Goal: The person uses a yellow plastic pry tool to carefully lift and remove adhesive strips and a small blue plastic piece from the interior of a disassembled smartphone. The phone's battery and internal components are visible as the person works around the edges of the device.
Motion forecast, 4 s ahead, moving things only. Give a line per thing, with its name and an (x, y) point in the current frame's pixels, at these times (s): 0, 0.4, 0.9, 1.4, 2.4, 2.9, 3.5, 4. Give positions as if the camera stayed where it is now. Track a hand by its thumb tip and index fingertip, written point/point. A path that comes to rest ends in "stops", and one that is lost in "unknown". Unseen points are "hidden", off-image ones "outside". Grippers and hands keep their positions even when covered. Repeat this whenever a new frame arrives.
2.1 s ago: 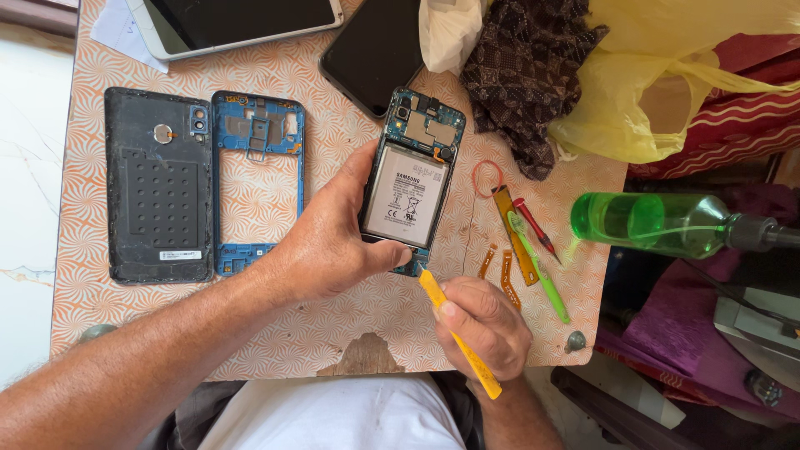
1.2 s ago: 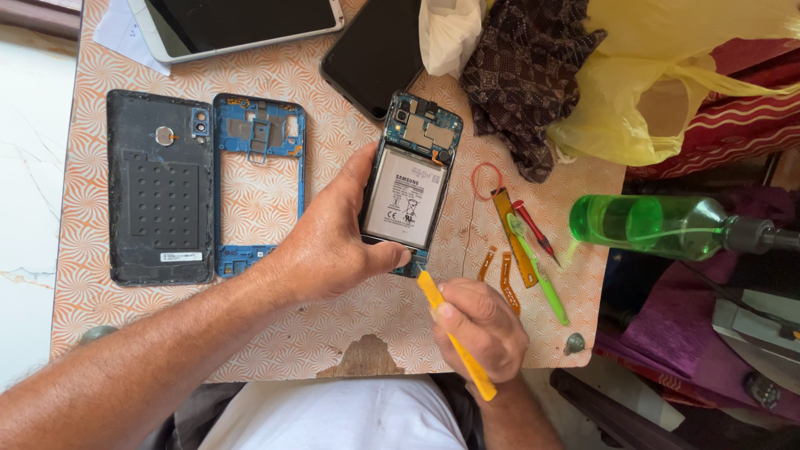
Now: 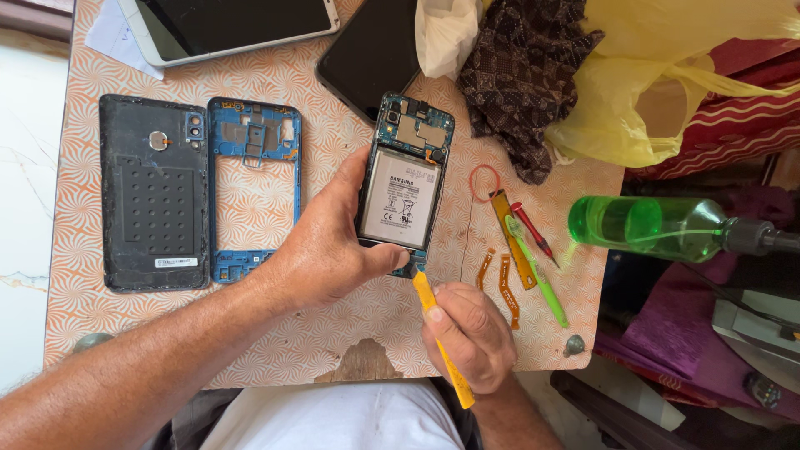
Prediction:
yellow utility knife pry tool: (444, 339) (441, 340) (438, 339) (445, 344) (439, 339) (435, 338) (486, 342) (540, 312)
left hand: (403, 255)/(391, 152) (402, 257)/(393, 153) (403, 254)/(390, 151) (403, 257)/(389, 149) (403, 257)/(386, 145) (403, 253)/(387, 148) (406, 254)/(391, 144) (410, 271)/(397, 139)
right hand: (425, 307)/(434, 312) (426, 303)/(431, 311) (426, 303)/(429, 312) (430, 306)/(439, 316) (424, 305)/(430, 311) (421, 299)/(426, 311) (459, 314)/(483, 312) (516, 300)/(523, 277)

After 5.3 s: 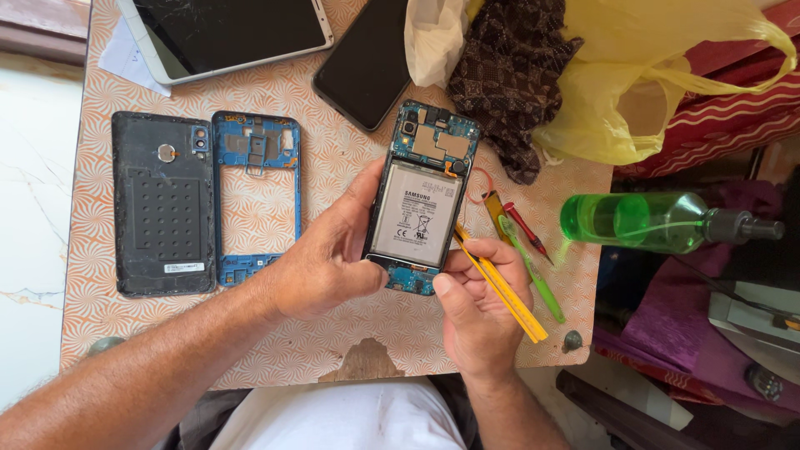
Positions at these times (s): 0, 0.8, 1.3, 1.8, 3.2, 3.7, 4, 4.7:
opened Samsung smartphone with exposed battery: (421, 199) (433, 205) (436, 212) (434, 214) (423, 212) (425, 223) (426, 232) (428, 237)
yellow utility knife pry tool: (502, 288) (521, 288) (521, 301) (478, 378) (513, 352) (534, 338) (549, 327) (555, 304)
small blue circuit board: (410, 280) (431, 288) (424, 295) (422, 296) (404, 295) (398, 299) (397, 303) (395, 310)
left hand: (376, 284)/(406, 156) (371, 278)/(438, 173) (382, 230)/(422, 187) (396, 241)/(435, 203) (378, 229)/(425, 201) (376, 237)/(421, 216) (378, 244)/(425, 222) (380, 245)/(425, 233)
right hand: (442, 283)/(472, 244) (465, 285)/(497, 247) (459, 296)/(494, 254) (473, 397)/(472, 356) (483, 324)/(500, 312) (502, 309)/(519, 297) (520, 296)/(539, 284) (528, 289)/(544, 269)

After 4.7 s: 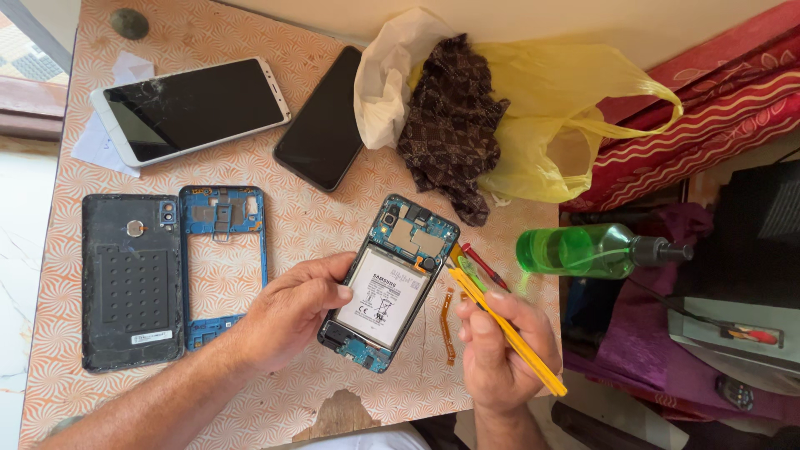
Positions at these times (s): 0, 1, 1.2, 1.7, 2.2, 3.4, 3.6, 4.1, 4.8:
opened Samsung smartphone with exposed battery: (390, 283) (387, 286) (384, 273) (378, 264) (374, 262) (373, 248) (367, 249) (372, 245) (365, 244)
yellow utility knife pry tool: (509, 331) (512, 327) (508, 341) (468, 387) (458, 389) (447, 370) (429, 349) (426, 332) (406, 401)
small blue circuit board: (365, 355) (361, 358) (361, 345) (361, 338) (360, 339) (383, 321) (381, 320) stops
left hand: (345, 295)/(388, 279) (344, 295)/(387, 281) (340, 287)/(380, 267) (339, 279)/(375, 260) (338, 281)/(375, 260) (350, 278)/(379, 253) (347, 278)/(372, 254) (352, 276)/(375, 256) (344, 273)/(369, 249)
right hand: (483, 320)/(495, 300) (486, 318)/(495, 295) (485, 337)/(492, 311) (444, 381)/(451, 353) (436, 386)/(440, 356) (404, 366)/(445, 348) (363, 349)/(421, 332) (368, 342)/(418, 309) (387, 387)/(388, 385)

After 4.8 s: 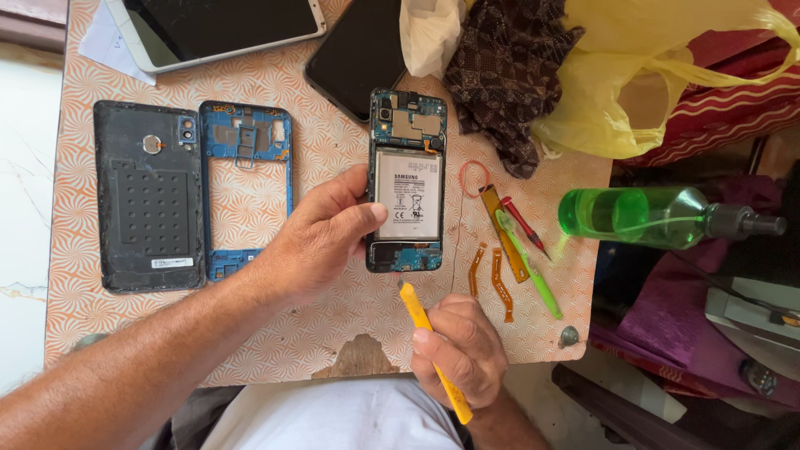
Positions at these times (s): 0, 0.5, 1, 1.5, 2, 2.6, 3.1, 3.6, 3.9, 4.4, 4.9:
yellow utility knife pry tool: (436, 351) (437, 351) (439, 350) (438, 350) (440, 349) (441, 345) (439, 350) (437, 345) (440, 345) (442, 341) (405, 344)
left hand: (382, 210)/(411, 188) (385, 215)/(413, 190) (386, 213)/(414, 186) (384, 216)/(412, 191) (387, 214)/(413, 191) (384, 215)/(410, 192) (383, 215)/(408, 191) (388, 256)/(409, 183) (383, 255)/(408, 180) (382, 260)/(409, 178) (382, 255)/(408, 170)
right hand: (416, 335)/(421, 333) (419, 333)/(422, 331) (422, 332)/(425, 328) (421, 333)/(425, 329) (422, 330)/(426, 329) (424, 327)/(426, 325) (423, 330)/(423, 330) (420, 322)/(422, 326) (418, 323)/(427, 323) (421, 329)/(431, 322) (427, 325)/(430, 314)

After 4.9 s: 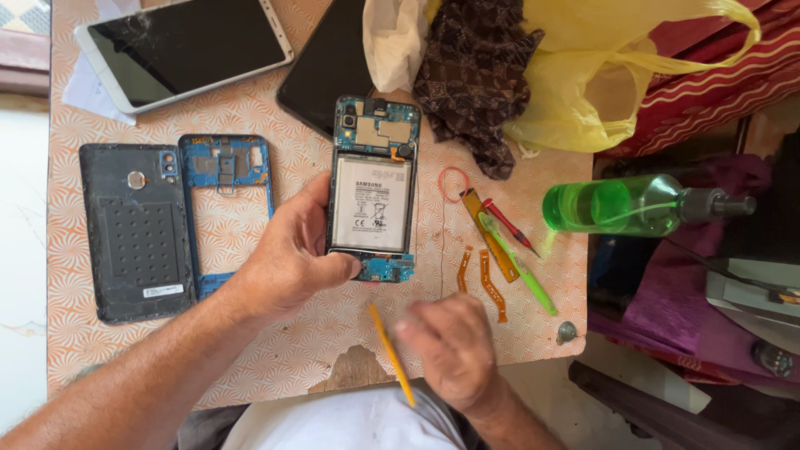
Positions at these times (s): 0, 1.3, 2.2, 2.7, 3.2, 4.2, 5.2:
opened Samsung smartphone with exposed battery: (372, 190) (366, 193) (376, 207) (376, 221) (378, 227) (379, 218) (364, 191)
yellow utility knife pry tool: (391, 354) (371, 361) stops
small blue circuit board: (386, 269) (415, 278) (487, 301) (485, 328) (467, 334) (439, 322) (401, 281)
left hand: (357, 269)/(375, 182) (355, 266)/(369, 188) (360, 264)/(378, 210) (356, 273)/(382, 208) (354, 278)/(383, 211) (359, 275)/(385, 209) (359, 250)/(368, 189)
right hand: (410, 333)/(409, 322) (443, 270)/(441, 269) (521, 296)/(514, 285) (519, 326)/(512, 313) (500, 330)/(495, 315) (471, 318)/(472, 306) (442, 288)/(442, 282)

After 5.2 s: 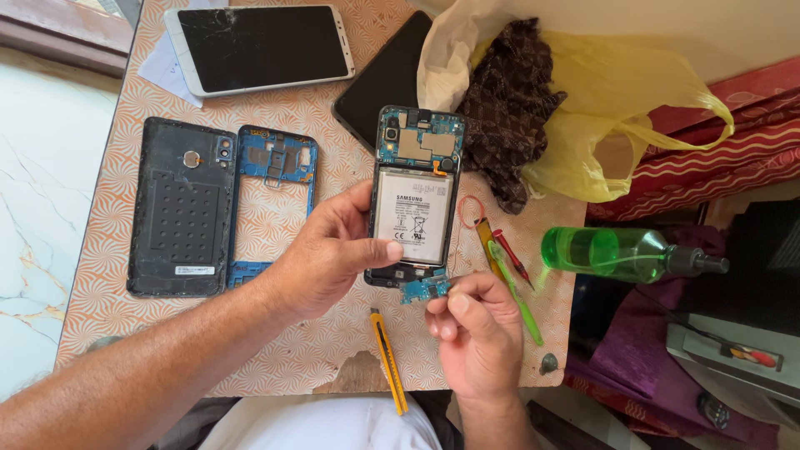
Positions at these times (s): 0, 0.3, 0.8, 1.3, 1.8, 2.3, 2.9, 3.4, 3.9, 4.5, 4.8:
opened Samsung smartphone with exposed battery: (414, 200) (416, 199) (420, 200) (417, 207) (420, 212) (422, 211) (420, 214) (422, 221) (417, 211) (413, 202) (413, 203)
small blue circuit board: (424, 289) (422, 287) (426, 283) (451, 301) (465, 308) (460, 307) (437, 301) (434, 302) (431, 292) (438, 284) (437, 284)
left hand: (401, 252)/(415, 199) (403, 250)/(418, 199) (405, 249)/(421, 196) (398, 242)/(422, 203) (393, 229)/(424, 205) (392, 232)/(424, 204) (391, 237)/(424, 204) (391, 247)/(423, 209) (391, 244)/(419, 196) (393, 235)/(413, 190) (392, 237)/(412, 191)
right hand: (462, 300)/(462, 295) (449, 304)/(460, 279) (435, 291)/(457, 270) (470, 301)/(472, 280) (482, 302)/(468, 278) (476, 299)/(464, 276) (455, 302)/(458, 276) (449, 309)/(458, 277) (441, 306)/(454, 274) (449, 298)/(466, 270) (448, 297)/(465, 271)

